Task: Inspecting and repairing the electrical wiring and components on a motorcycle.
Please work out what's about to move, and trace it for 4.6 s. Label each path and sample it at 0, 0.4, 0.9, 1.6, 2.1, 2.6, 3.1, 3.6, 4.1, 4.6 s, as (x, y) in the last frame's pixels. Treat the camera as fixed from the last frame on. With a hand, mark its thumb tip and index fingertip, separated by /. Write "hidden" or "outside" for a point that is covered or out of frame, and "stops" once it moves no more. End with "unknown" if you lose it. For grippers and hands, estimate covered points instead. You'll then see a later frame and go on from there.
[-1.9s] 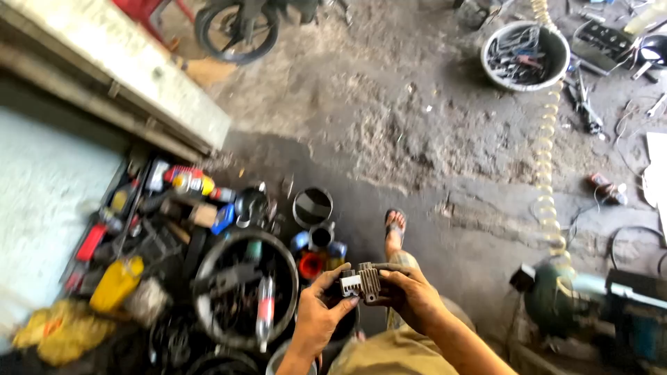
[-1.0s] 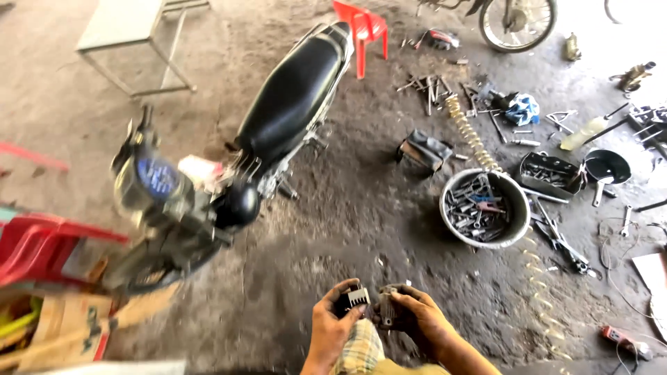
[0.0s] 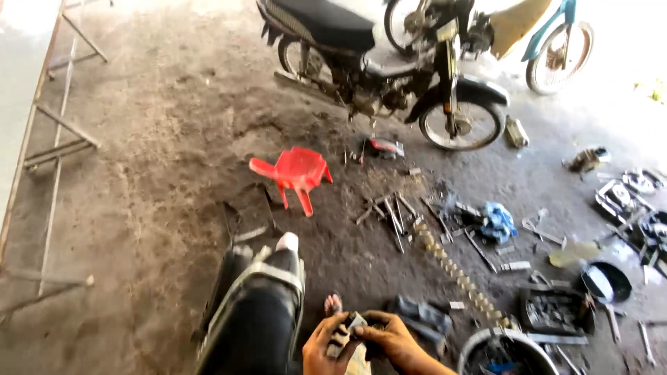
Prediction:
silver finned voltage regulator: (339, 342) (333, 218) (320, 175) (341, 84) (353, 114) (354, 120) (360, 99) (357, 111) stops
brownish finned voltage regulator: (357, 324) (354, 219) (366, 159) (348, 86) (355, 117) (348, 122) (362, 103) hidden hidden hidden
left hand: (354, 342)/(345, 316) (344, 223)/(339, 203) (326, 176)/(325, 172) (342, 89)/(340, 82) (321, 111)/(321, 112) (342, 121)/(344, 122) (348, 109)/(348, 110) stops
right hand: (359, 328)/(355, 324) (354, 216)/(352, 220) (364, 158)/(364, 162) (341, 88)/(349, 79) (345, 116)/(352, 113) (353, 117)/(355, 120) (356, 99)/(359, 101) (353, 109)/(359, 110) stops

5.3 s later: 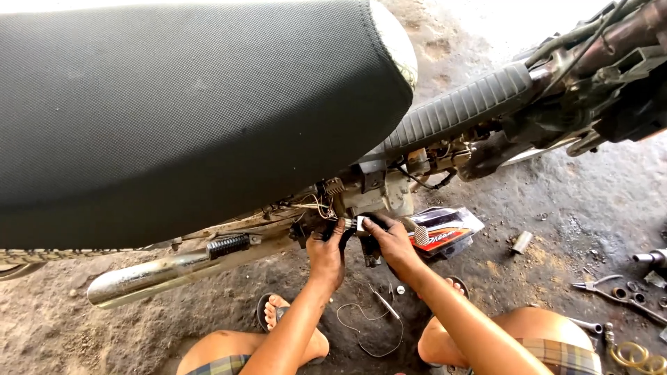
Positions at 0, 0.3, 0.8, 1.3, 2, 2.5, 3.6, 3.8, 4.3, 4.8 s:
silver finned voltage regulator: (362, 223) (364, 224) (362, 224) (358, 221) (353, 218) (340, 214) hidden hidden hidden hidden
left hand: (341, 223)/(340, 218) (344, 222)/(345, 223) (342, 222)/(343, 219) (368, 240)/(354, 228) outside outside outside outside outside outside
right hand: (366, 221)/(361, 219) (367, 221)/(359, 220) (367, 218)/(358, 218) (360, 211)/(355, 216) (350, 214)/(353, 212) (338, 211)/(346, 210) unknown

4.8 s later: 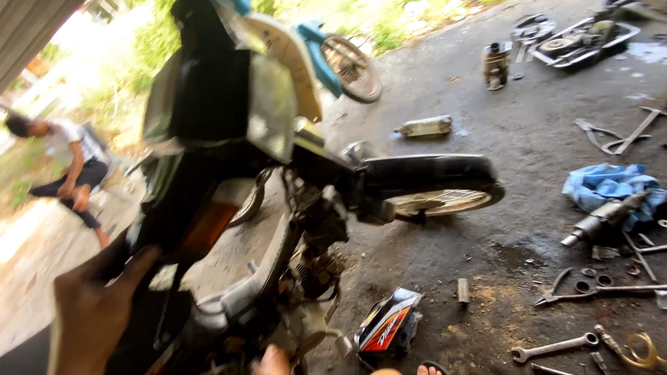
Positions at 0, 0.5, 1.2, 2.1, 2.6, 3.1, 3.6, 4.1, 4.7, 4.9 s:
silver finned voltage regulator: hidden (286, 336) (262, 343) (264, 333) hidden hidden hidden hidden hidden hidden
metal test probe with wire: outside outside outside outside (306, 373) (328, 347) outside outside (202, 292) (226, 292)
black motorcycle handlebar with headlight: (214, 104) (214, 203) stops
wiring connector plug with wires: hidden hidden (243, 352) (237, 342) (235, 335) (238, 331) (244, 327) (238, 332) (217, 323) (217, 323)
left hand: (151, 252)/(138, 233) outside (247, 347)/(257, 343) (248, 338)/(253, 334) (248, 327)/(250, 324) (254, 326)/(249, 320) (259, 322)/(257, 318) (260, 326)/(258, 328) (270, 343)/(297, 371) (291, 341)/(301, 354)

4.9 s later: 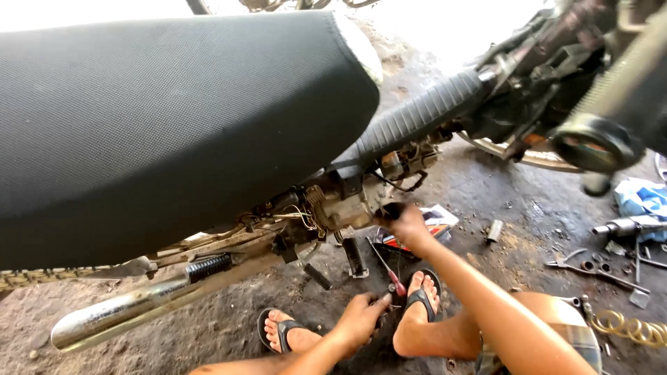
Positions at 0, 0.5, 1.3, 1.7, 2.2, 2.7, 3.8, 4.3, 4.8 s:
metal test probe with wire: (386, 213) (385, 210) (389, 209) (389, 214) (372, 293) (390, 290) outside outside (497, 220)
left hand: (389, 293)/(390, 309) (378, 281)/(377, 290) (379, 279)/(378, 283) (375, 275)/(374, 280) (366, 264)/(366, 274) (376, 264)/(382, 270) (356, 244)/(348, 266) (411, 332)/(428, 312) (419, 345)/(406, 354)
right hand: (382, 210)/(383, 209) (378, 212)/(386, 219) (378, 209)/(386, 213) (373, 210)/(392, 221) (391, 291)/(397, 297) (392, 281)/(390, 285) outside/(355, 373) outside (499, 209)/(485, 228)

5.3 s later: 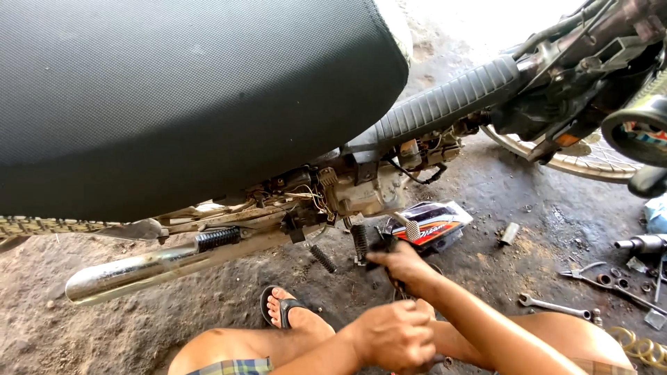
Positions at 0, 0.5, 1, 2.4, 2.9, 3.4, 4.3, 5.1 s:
metal test probe with wire: (384, 256) (402, 209) (380, 241) (396, 205) (395, 201) (396, 201) (406, 204) (399, 212)
left hand: (426, 355)/(415, 343) (399, 291)/(391, 287) (357, 221)/(363, 215) (369, 232)/(350, 201) (369, 239)/(352, 205) (370, 244)/(354, 208) (365, 238)/(355, 224) (348, 226)/(331, 209)
right hand: (371, 248)/(377, 256) (393, 207)/(383, 207) (375, 249)/(367, 250) (389, 206)/(396, 207) (385, 198)/(391, 204) (386, 197)/(391, 202) (404, 197)/(405, 201) (408, 193)/(398, 201)

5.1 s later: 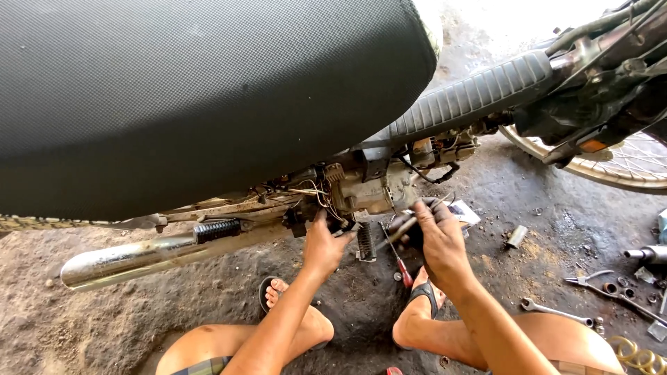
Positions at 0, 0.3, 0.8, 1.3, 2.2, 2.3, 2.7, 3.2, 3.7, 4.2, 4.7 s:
metal test probe with wire: (411, 223) (412, 208) (412, 211) (410, 214) (406, 215) (406, 215) (402, 215) (401, 213) stops
left hand: (355, 234)/(338, 215) (370, 233)/(357, 227) (362, 232)/(349, 228) (358, 232)/(348, 228) (356, 230)/(351, 223) (356, 229)/(352, 223) (356, 230)/(353, 224) (356, 230)/(351, 222) (357, 229)/(356, 224) stops
right hand: (420, 203)/(410, 211) (406, 211)/(406, 203) (408, 213)/(411, 205) (404, 216)/(408, 209) (400, 217)/(402, 209) (399, 218)/(401, 210) (400, 217)/(399, 209) (411, 208)/(398, 208) (407, 211)/(395, 208) stops

